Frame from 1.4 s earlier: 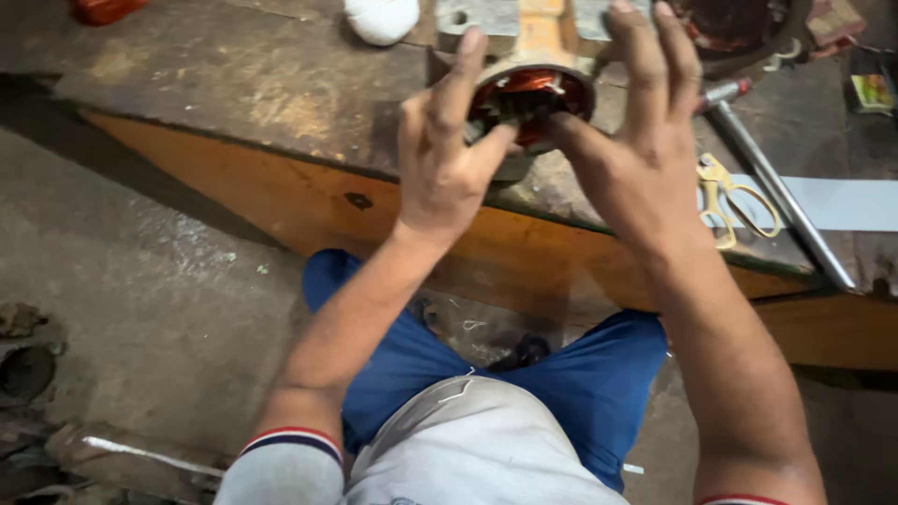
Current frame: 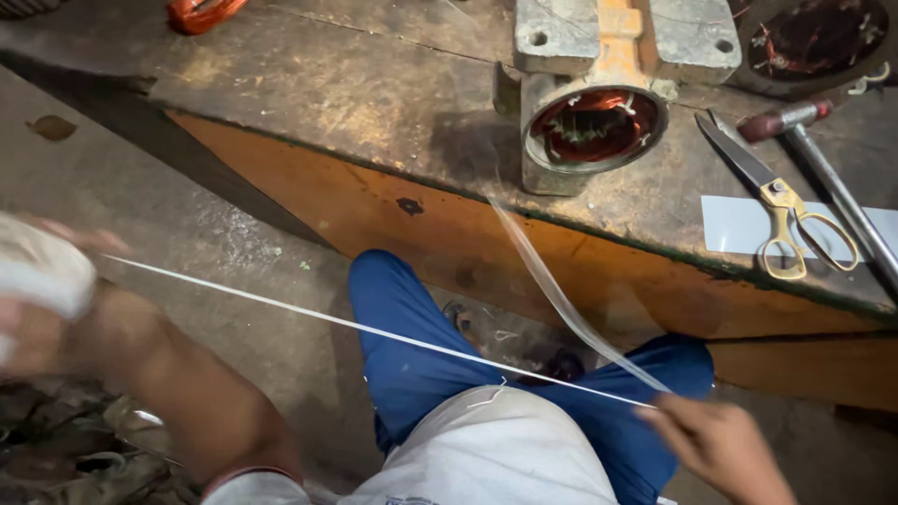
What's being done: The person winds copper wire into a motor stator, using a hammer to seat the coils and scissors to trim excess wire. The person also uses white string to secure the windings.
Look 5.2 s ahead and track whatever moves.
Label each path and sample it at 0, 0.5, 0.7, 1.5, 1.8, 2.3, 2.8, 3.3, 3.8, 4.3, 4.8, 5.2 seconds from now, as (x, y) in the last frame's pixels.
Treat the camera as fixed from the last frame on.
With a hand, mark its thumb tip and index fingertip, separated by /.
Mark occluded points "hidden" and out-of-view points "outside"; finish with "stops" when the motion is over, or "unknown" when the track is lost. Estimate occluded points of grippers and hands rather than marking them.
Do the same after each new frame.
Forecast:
ball of white string: (39, 267) (328, 13) (339, 34) stops
length of white string: (407, 339) (500, 273) (476, 302) (443, 329) (367, 292) (367, 321) (397, 284) (427, 250) (417, 249) (442, 268) (448, 247) (434, 254)
left hand: (37, 198)/outside (338, 41)/outside (370, 103)/(342, 69) (422, 256)/(412, 246) (588, 342)/(587, 340) (527, 314)/(540, 331) (571, 238)/(574, 213) (598, 188)/(598, 156) (597, 182)/(590, 156) (584, 182)/(571, 173) (606, 199)/(616, 169) (594, 189)/(595, 161)
right hand: (655, 425)/(663, 418) (704, 453)/(699, 451) (638, 421)/(638, 414) (667, 386)/(664, 387) (610, 351)/(613, 352) (717, 330)/(693, 343) (687, 240)/(703, 228) (617, 148)/(609, 133) (617, 145)/(604, 126) (612, 168)/(598, 151) (602, 307)/(583, 309) (617, 133)/(611, 119)

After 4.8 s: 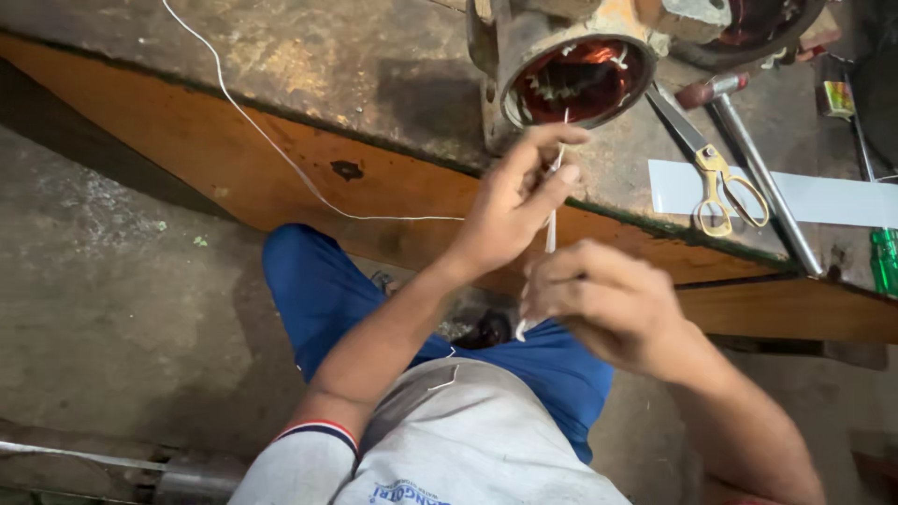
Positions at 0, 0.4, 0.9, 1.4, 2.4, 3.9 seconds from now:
length of white string: (393, 217) (375, 225) (353, 221) (374, 228) (357, 248) (333, 186)
left hand: (568, 171)/(579, 138) (553, 159)/(558, 127) (555, 153)/(552, 126) (568, 130)/(552, 126) (505, 124)/(515, 130) (524, 129)/(488, 144)
right hand: (562, 288)/(549, 291) (592, 98)/(590, 81) (609, 102)/(586, 91) (620, 116)/(609, 96) (560, 226)/(567, 225) (665, 139)/(657, 135)

